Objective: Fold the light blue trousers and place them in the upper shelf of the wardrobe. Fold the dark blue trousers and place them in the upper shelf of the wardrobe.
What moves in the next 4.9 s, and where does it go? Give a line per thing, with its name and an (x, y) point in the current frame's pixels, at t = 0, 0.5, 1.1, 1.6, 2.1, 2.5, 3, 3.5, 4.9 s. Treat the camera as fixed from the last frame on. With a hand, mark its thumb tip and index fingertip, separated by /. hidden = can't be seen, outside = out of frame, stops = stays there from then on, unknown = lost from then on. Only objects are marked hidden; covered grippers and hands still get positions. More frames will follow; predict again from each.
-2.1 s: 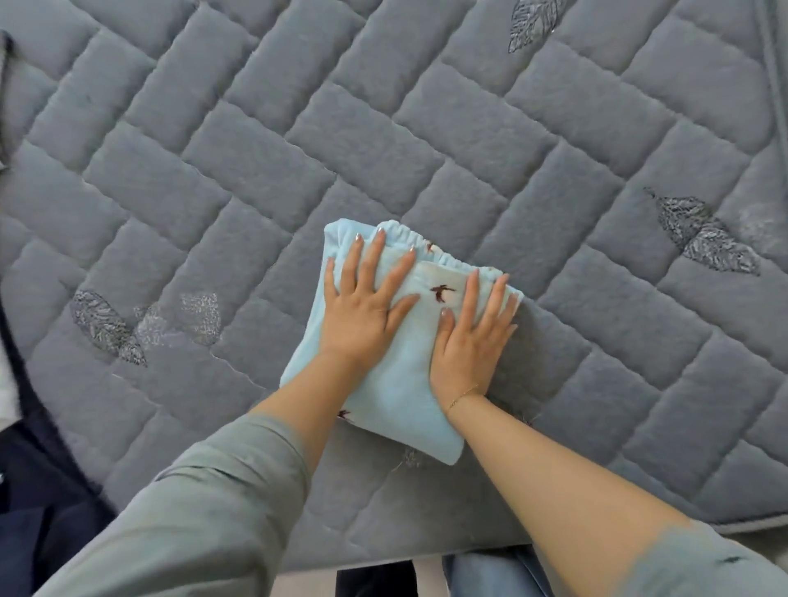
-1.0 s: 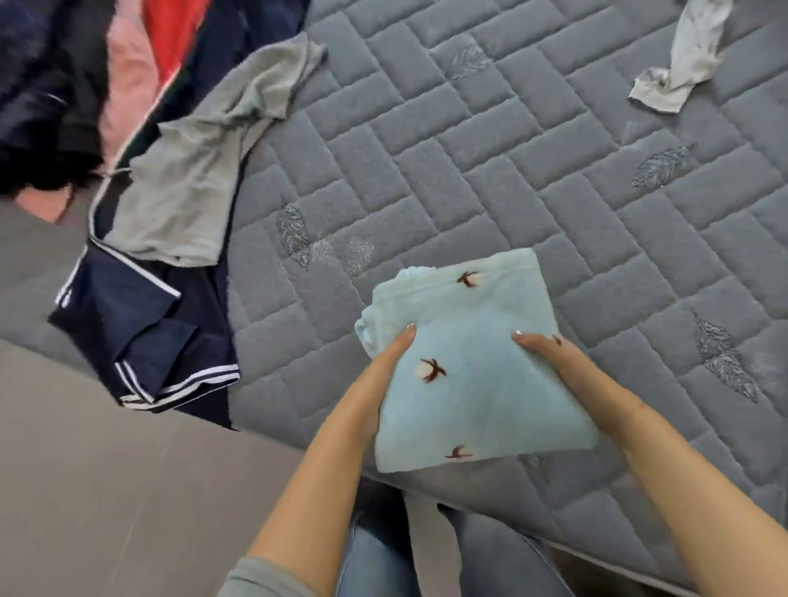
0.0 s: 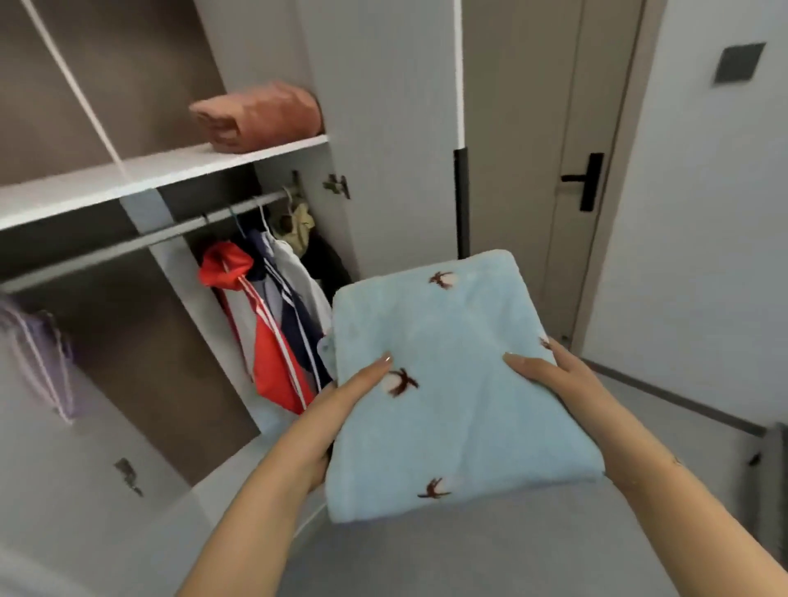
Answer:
light blue fleece trousers: (453, 388) (272, 193) (238, 10) (253, 78) (254, 94) (258, 111) (256, 75) (256, 75) hidden
left hand: (397, 380)/(377, 360) (191, 157)/(168, 166) outside (226, 57)/(229, 72) (236, 42)/(230, 49) (250, 78)/(256, 77) (226, 22)/(235, 25) (354, 99)/(358, 90) outside
right hand: (505, 357)/(498, 330) (299, 127)/(298, 129) outside (240, 27)/(249, 38) (234, 52)/(235, 65) (241, 78)/(241, 87) (275, 16)/(263, 16) (394, 102)/(380, 92) outside

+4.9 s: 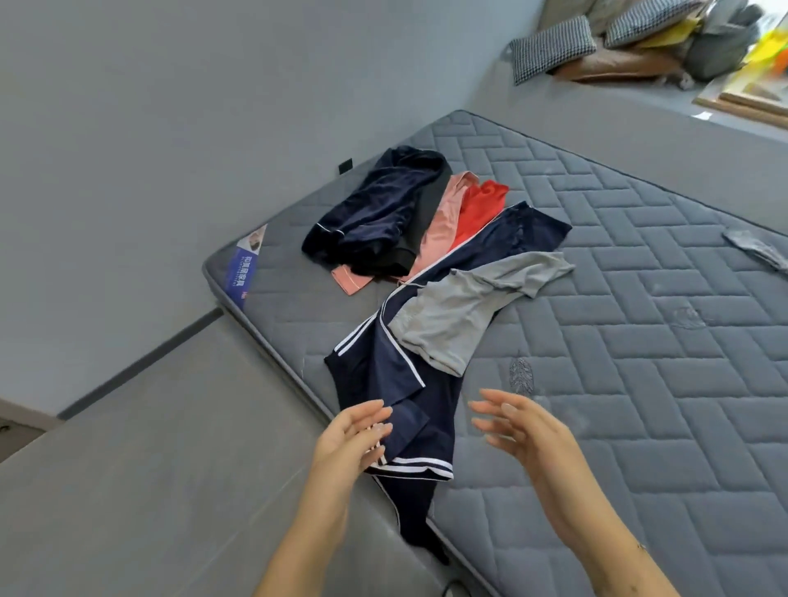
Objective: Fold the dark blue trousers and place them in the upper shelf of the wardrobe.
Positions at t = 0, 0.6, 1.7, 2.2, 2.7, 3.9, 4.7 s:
dark blue trousers with white stripes: (394, 375) (394, 375) (456, 335) (506, 376) (607, 497) (614, 577) (588, 554)
left hand: (380, 431)/(385, 408) (395, 376)/(382, 356) (457, 392)/(464, 373) (445, 405)/(450, 391) (620, 480)/(624, 497) (540, 492)/(525, 487) (513, 420)/(488, 399)
right hand: (500, 409)/(476, 398) (432, 410)/(432, 402) (459, 346)/(458, 352) (534, 405)/(524, 398) outside (629, 593)/outside (622, 549)/(636, 561)

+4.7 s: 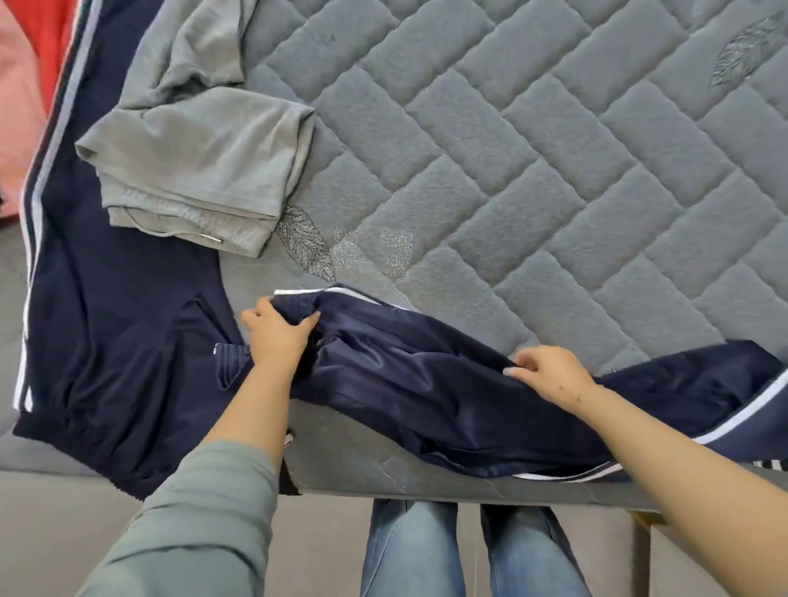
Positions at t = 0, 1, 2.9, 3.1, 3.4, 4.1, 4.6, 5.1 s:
dark blue trousers with white stripes: (474, 400) (494, 261) (582, 395) (562, 388) (579, 382) (554, 374) (524, 381) (543, 383)
left hand: (317, 313)/(273, 305) (286, 301)/(279, 321) (499, 479)/(513, 471) (485, 483)/(499, 477) (501, 472)/(516, 467) (347, 428)/(355, 432) (267, 469)/(272, 466) (429, 393)/(428, 379)
right hand: (505, 368)/(521, 376) (448, 389)/(435, 396) outside outside outside (548, 479)/(534, 470) (436, 487)/(430, 484) (547, 440)/(544, 429)

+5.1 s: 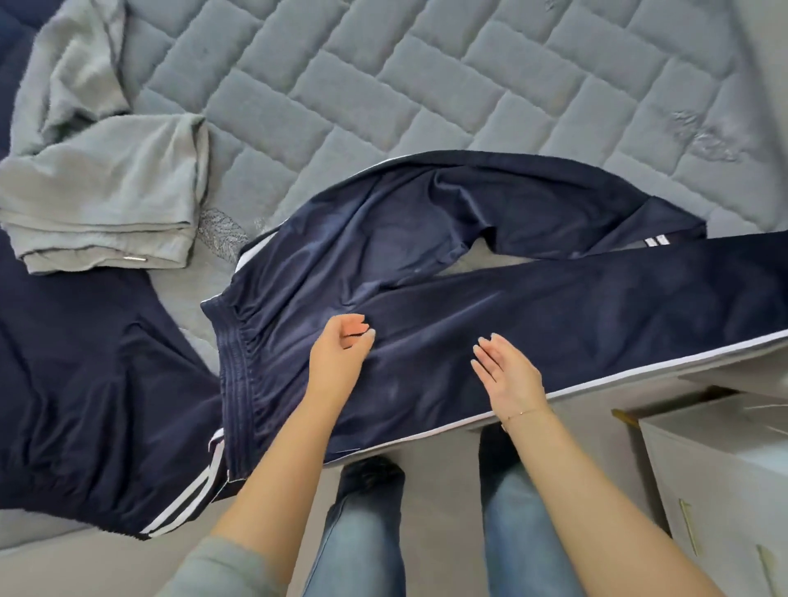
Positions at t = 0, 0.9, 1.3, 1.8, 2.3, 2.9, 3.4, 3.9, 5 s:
dark blue trousers with white stripes: (474, 295) (529, 250) (508, 246) (508, 266) (538, 263) (568, 307) (557, 318) (539, 312) (474, 335)
left hand: (370, 330)/(366, 318) (523, 117)/(514, 125) (514, 153)/(508, 139) (494, 124)/(473, 152) (556, 251)/(553, 247) (585, 302)/(581, 304) (579, 324)/(580, 331) (356, 279)/(335, 262) (253, 409)/(229, 399)
right hand: (491, 342)/(488, 336) (697, 97)/(691, 84) (683, 100)/(670, 102) (626, 85)/(621, 108) (740, 216)/(733, 210) outside/(772, 308) (771, 320)/(739, 322) (515, 347)/(506, 347) (441, 422)/(431, 407)

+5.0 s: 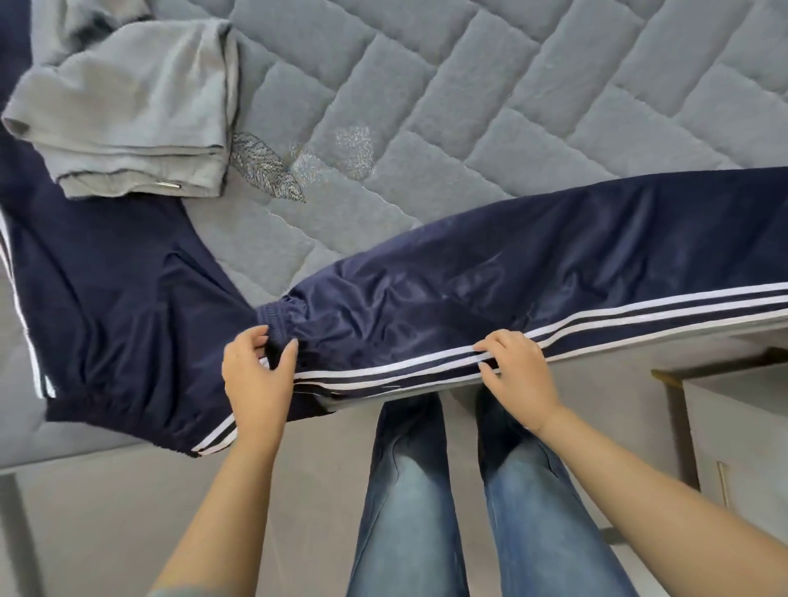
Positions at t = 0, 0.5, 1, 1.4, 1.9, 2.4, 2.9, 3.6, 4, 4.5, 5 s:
dark blue trousers with white stripes: (529, 277) (513, 283) (528, 286) (520, 289) (576, 279) (604, 268) (563, 280) (543, 269) (542, 272) (599, 275) (619, 271)
left hand: (295, 342)/(271, 331) (276, 294)/(269, 298) (305, 351)/(289, 356) (290, 383)/(254, 362) (523, 322)/(516, 278) (502, 240)/(487, 203) (471, 265)/(480, 256) (447, 201)/(434, 202) (453, 205)/(445, 192) (515, 277)/(477, 247) (554, 226)/(520, 212)
right hand: (485, 366)/(475, 351) (473, 357)/(469, 359) (479, 388)/(467, 377) (468, 379)/(457, 372) (600, 326)/(620, 289) (609, 300)/(601, 251) (553, 246)/(571, 201) (551, 245)/(567, 202) (554, 246)/(570, 195) (638, 254)/(627, 227) outside

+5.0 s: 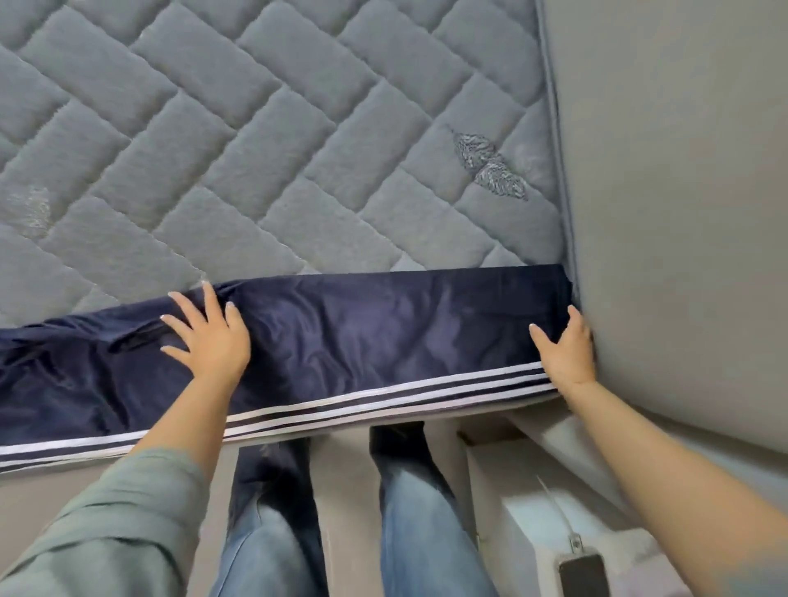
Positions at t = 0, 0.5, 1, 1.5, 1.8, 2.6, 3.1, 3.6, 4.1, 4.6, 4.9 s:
dark blue trousers with white stripes: (271, 357) (196, 367) (123, 380) (112, 377) (113, 370) (50, 384) (62, 387) (68, 380) outside outside outside
left hand: (228, 305)/(204, 287) (161, 334)/(159, 319) (52, 332)/(110, 336) (55, 352)/(75, 353) (36, 340)/(82, 341) outside outside (274, 399)/(210, 371) (158, 456)/(138, 438) outside outside
right hand: (534, 326)/(570, 309) (443, 322)/(456, 307) (73, 346)/(109, 324) (113, 330)/(112, 304) (98, 295)/(110, 299) (36, 388)/(37, 346) (127, 369)/(84, 338) (219, 300)/(243, 292) (154, 309)/(123, 285) outside outside

